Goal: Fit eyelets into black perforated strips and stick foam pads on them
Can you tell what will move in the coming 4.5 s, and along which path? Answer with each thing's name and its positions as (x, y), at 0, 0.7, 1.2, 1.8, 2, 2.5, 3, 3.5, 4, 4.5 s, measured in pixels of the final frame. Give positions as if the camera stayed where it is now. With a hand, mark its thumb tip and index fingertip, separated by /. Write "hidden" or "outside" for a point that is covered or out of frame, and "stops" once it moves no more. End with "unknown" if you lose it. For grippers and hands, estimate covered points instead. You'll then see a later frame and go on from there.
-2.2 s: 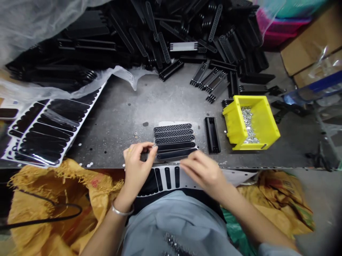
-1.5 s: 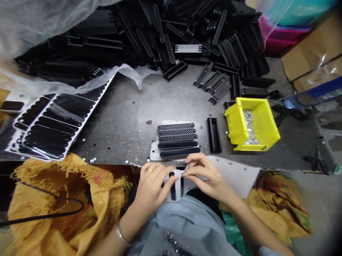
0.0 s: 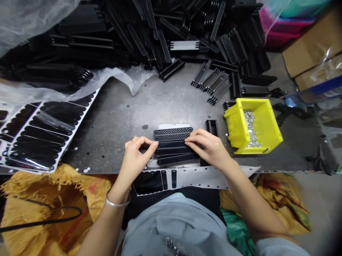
white backing sheet of foam pads: (190, 178) (186, 181) (187, 177) (187, 177) (187, 177) (202, 175) (187, 187) stops
black foam pad: (174, 178) (181, 198) (160, 139) (169, 137) stops
black foam pad: hidden hidden hidden hidden hidden (168, 185) (178, 134) (159, 132) (161, 131) (171, 133)
left hand: (157, 142)/(155, 147) (160, 171)/(164, 174) (151, 137)/(154, 139) (154, 138)/(153, 144) (156, 137)/(154, 142) (162, 178)/(165, 182) (150, 148)/(152, 147) (151, 132)/(156, 131) (155, 131)/(156, 133) (155, 131)/(155, 133)
right hand: (188, 142)/(183, 142) (193, 201)/(191, 198) (162, 143)/(158, 141) (187, 136)/(184, 136) (187, 137)/(182, 136) (170, 187)/(164, 176) (179, 135)/(168, 124) (160, 135)/(154, 134) (163, 136)/(159, 135) (189, 131)/(183, 130)

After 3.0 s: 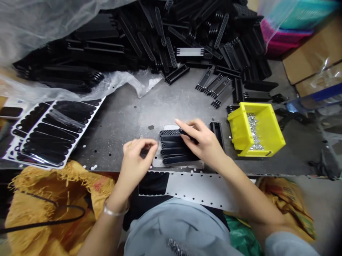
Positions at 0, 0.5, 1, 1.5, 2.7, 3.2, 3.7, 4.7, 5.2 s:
second batch of black perforated strips: (214, 86) (214, 86) (214, 86) (214, 86) (211, 85) (177, 136) (184, 137) (181, 141) (180, 145)
black foam pad: (184, 134) (165, 132) (167, 132) (176, 133) hidden hidden hidden hidden hidden
left hand: (156, 148)/(158, 147) (157, 132)/(161, 132) (161, 131)/(161, 133) (161, 131)/(161, 134) unknown
right hand: (185, 136)/(175, 125) (166, 135)/(160, 134) (169, 136)/(165, 135) (194, 132)/(188, 131) (208, 81)/(209, 78) (181, 160)/(173, 155) (208, 145)/(203, 139) (195, 154)/(191, 157) (192, 144)/(180, 146)

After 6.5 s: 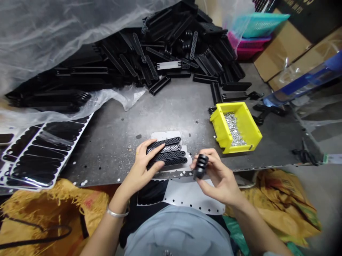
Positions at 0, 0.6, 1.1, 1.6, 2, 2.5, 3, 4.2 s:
single black perforated strip: (201, 166) (165, 168) (170, 168) (175, 163) (173, 164) (165, 166) (171, 162) (168, 165)
pinch of silver eyelets: hidden hidden hidden hidden (233, 124) (163, 146) (167, 148) (167, 148)
left hand: (163, 161)/(165, 145) (155, 152)/(162, 142) (167, 162)/(161, 136) (172, 169)/(167, 135) (171, 170)/(159, 136) (168, 166)/(162, 136) (159, 152)/(165, 150) (148, 154)/(151, 146)
right hand: (199, 176)/(197, 157) (176, 174)/(160, 169) (189, 168)/(188, 147) (226, 139)/(220, 135) (234, 126)/(230, 126) (164, 153)/(159, 147) (227, 126)/(225, 119) (185, 109)/(179, 111)

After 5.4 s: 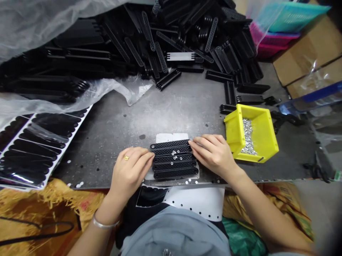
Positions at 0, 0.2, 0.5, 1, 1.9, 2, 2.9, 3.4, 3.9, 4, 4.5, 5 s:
left hand: (151, 157)/(155, 155) (151, 156)/(155, 154) (150, 159)/(156, 154) (171, 155)/(176, 153) (154, 163)/(159, 162) (154, 164)/(159, 163) (153, 172)/(162, 169) (157, 176)/(159, 171) (163, 179)/(160, 171) (166, 172)/(166, 165) (162, 167)/(163, 168) (156, 179)/(162, 179)
right hand: (194, 147)/(187, 143) (195, 151)/(187, 143) (194, 151)/(189, 143) (186, 150)/(181, 146) (184, 158)/(185, 157) (185, 158)/(185, 158) (193, 160)/(189, 156) (199, 165)/(197, 163) (198, 173)/(194, 167) (198, 172)/(194, 168) (199, 172)/(194, 167) (188, 162)/(186, 162)

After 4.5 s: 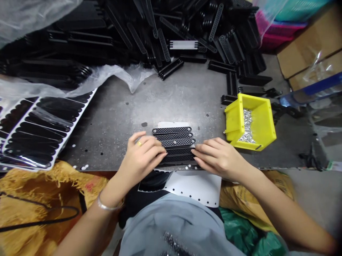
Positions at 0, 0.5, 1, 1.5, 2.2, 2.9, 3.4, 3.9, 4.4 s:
white backing sheet of foam pads: (180, 184) (180, 184) (180, 184) (180, 184) (180, 184) (185, 193) (188, 204) (180, 180) (173, 182)
black foam pad: hidden hidden hidden hidden hidden (172, 202) (176, 211) (181, 160) (165, 158)
left hand: (164, 151)/(165, 152) (158, 163)/(164, 162) (159, 162)/(163, 161) (159, 162)/(162, 163) (157, 162)/(164, 161) (160, 184)/(159, 183) (173, 181)/(170, 184) (154, 168)/(155, 172) (157, 160)/(159, 160)
right hand: (199, 157)/(194, 152) (188, 147)/(187, 148) (203, 163)/(195, 160) (203, 153)/(200, 150) (190, 163)/(187, 150) (184, 193)/(179, 188) (181, 189)/(177, 182) (183, 167)/(177, 156) (168, 165)/(161, 163)

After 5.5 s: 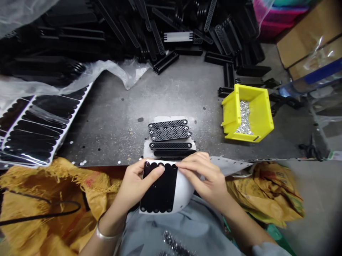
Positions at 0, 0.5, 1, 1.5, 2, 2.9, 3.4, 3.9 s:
white backing sheet of foam pads: (184, 186) (183, 191) (185, 173) (183, 166) (174, 179) (174, 179) (195, 174) (174, 176)
black foam pad: (172, 188) (172, 188) (172, 188) (169, 174) (158, 147) (167, 144) (170, 146) (170, 146)
black foam pad: hidden hidden hidden hidden (155, 178) (155, 178) (160, 178) (172, 140)
left hand: (162, 167)/(159, 168) (152, 168)/(155, 170) (147, 159)/(148, 162) (154, 162)/(157, 164) (146, 149)/(149, 145) (150, 144)/(149, 148) (148, 148)/(149, 142) (142, 142)/(145, 141)
right hand: (178, 170)/(172, 166) (184, 217)/(183, 198) (166, 200)/(162, 192) (170, 182)/(168, 187) (161, 150)/(152, 147) (187, 146)/(181, 145) (154, 176)/(146, 168) (171, 146)/(164, 138)

